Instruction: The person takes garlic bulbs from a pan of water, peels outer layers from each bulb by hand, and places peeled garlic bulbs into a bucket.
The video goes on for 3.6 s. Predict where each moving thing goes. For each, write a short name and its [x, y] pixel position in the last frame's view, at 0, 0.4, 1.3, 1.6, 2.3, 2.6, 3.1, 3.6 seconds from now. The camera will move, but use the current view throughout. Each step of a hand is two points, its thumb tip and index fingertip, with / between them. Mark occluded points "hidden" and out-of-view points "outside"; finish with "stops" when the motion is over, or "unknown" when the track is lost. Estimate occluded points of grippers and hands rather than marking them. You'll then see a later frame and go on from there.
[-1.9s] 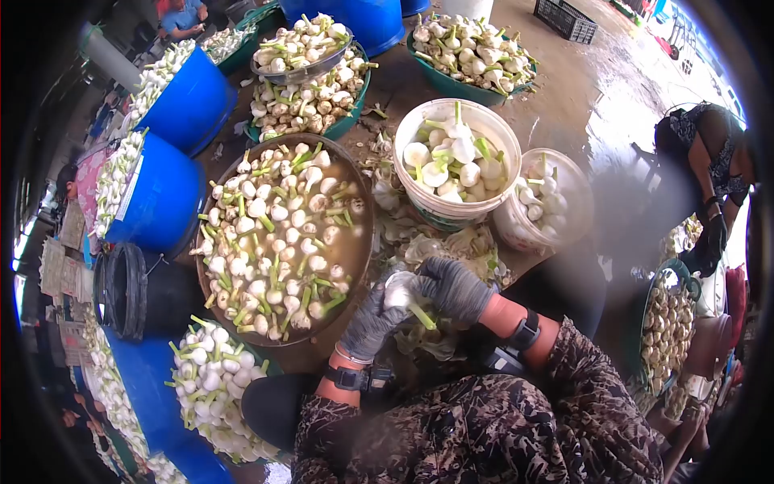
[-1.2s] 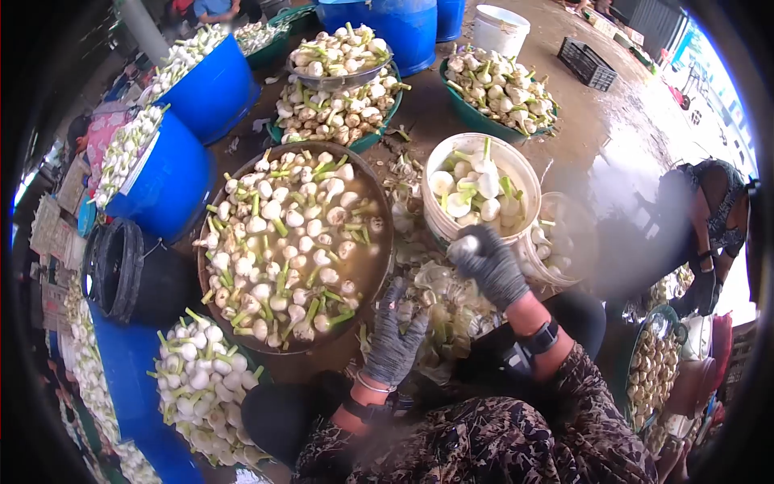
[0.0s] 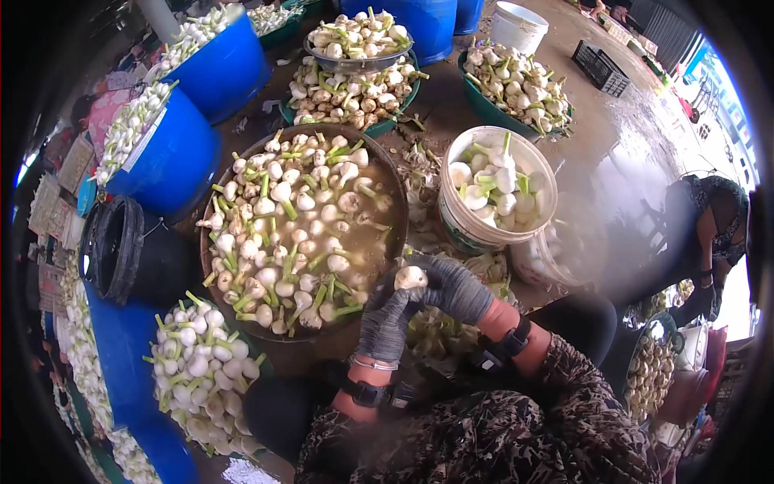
garlic bulb with green stem: [410, 278] [421, 285] [413, 285] [419, 289] [423, 290] [430, 302] [427, 313] [431, 303]
left hand: [403, 289]/[402, 271] [424, 295]/[416, 277] [423, 293]/[410, 272] [424, 298]/[415, 278] [422, 299]/[414, 276] [427, 311]/[422, 283] [439, 324]/[431, 287] [439, 307]/[433, 283]
right hand: [411, 293]/[407, 261] [447, 287]/[450, 279] [438, 291]/[440, 283] [440, 288]/[448, 284] [453, 293]/[456, 283] [468, 268]/[472, 258] [444, 309]/[444, 296] [437, 312]/[436, 305]

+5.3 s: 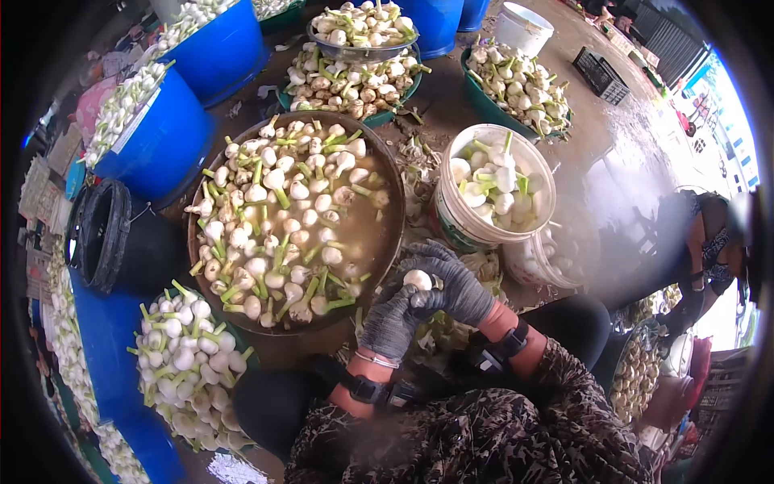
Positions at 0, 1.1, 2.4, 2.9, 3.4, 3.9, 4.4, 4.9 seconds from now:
garlic bulb with green stem: [417, 282] [431, 291] [546, 236] hidden hidden hidden hidden hidden
garlic bulb with green stem: hidden hidden hidden [331, 254] [376, 262] [427, 278] [414, 282] [422, 286]
left hand: [409, 285]/[413, 275] [439, 297]/[436, 275] [438, 301]/[424, 274] [377, 289]/[376, 275] [366, 277]/[361, 262] [422, 283]/[412, 266] [411, 289]/[407, 266] [427, 293]/[417, 271]
right hand: [411, 301]/[409, 259] [453, 295]/[454, 283] [534, 250]/[543, 243] [355, 257]/[335, 242] [376, 273]/[376, 250] [452, 278]/[457, 268] [473, 259]/[478, 257] [445, 277]/[453, 274]

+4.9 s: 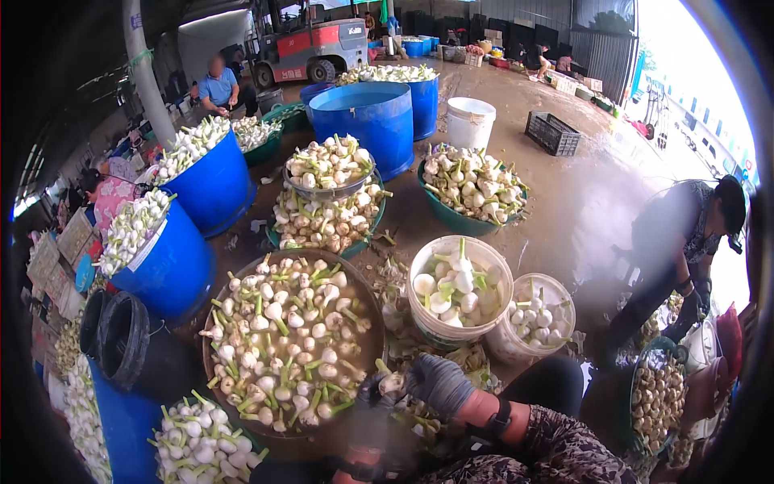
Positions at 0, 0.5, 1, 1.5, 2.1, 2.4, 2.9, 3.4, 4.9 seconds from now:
garlic bulb with green stem: [392, 385] [390, 389] [410, 398] [399, 399] [442, 373] hidden hidden hidden hidden
garlic bulb with green stem: [359, 376] [359, 376] [359, 376] [359, 376] [359, 376] [359, 376] [352, 365] [382, 381] [408, 393]
left hand: [394, 389]/[386, 375] [395, 395]/[394, 375] [418, 411]/[412, 382] [381, 385]/[398, 376] [415, 391]/[419, 384] [390, 393]/[393, 386] [348, 392]/[342, 384] [389, 387]/[379, 374] [415, 397]/[414, 380]
right hand: [410, 375]/[417, 372] [417, 385]/[412, 372] [419, 390]/[422, 384] [411, 395]/[408, 401] [447, 363]/[448, 355] [471, 313]/[475, 301] [347, 367]/[355, 365] [400, 363]/[401, 363] [421, 386]/[426, 383]

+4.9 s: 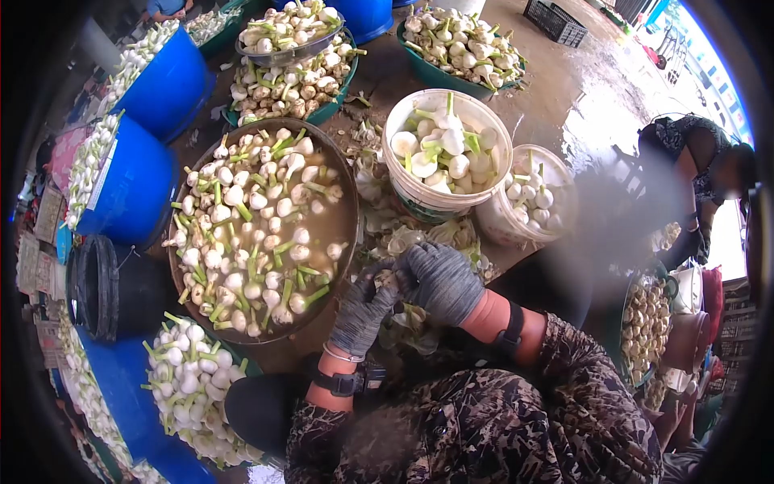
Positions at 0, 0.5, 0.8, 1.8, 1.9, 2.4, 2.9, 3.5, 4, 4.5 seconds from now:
garlic bulb with green stem: [386, 281] [384, 280] [344, 276] hidden hidden hidden hidden hidden hidden hidden
garlic bulb with green stem: [334, 250] [334, 250] [333, 251] [331, 252] [326, 249] [372, 264] [378, 272] [383, 280] [385, 280] [351, 277]
left hand: [395, 287]/[393, 263] [397, 291]/[383, 259] [335, 267]/[356, 251] [311, 281]/[313, 271] [310, 281]/[312, 272] [376, 269]/[367, 259] [376, 281]/[369, 258] [388, 281]/[390, 263] [395, 284]/[389, 260] [329, 270]/[351, 254]
right hand: [402, 271]/[409, 267] [403, 272]/[405, 269] [413, 277]/[420, 267] [328, 256]/[320, 237] [327, 265]/[322, 242] [393, 265]/[392, 253] [425, 230]/[430, 228] [399, 277]/[400, 268] [397, 268]/[400, 265] [400, 288]/[404, 282]

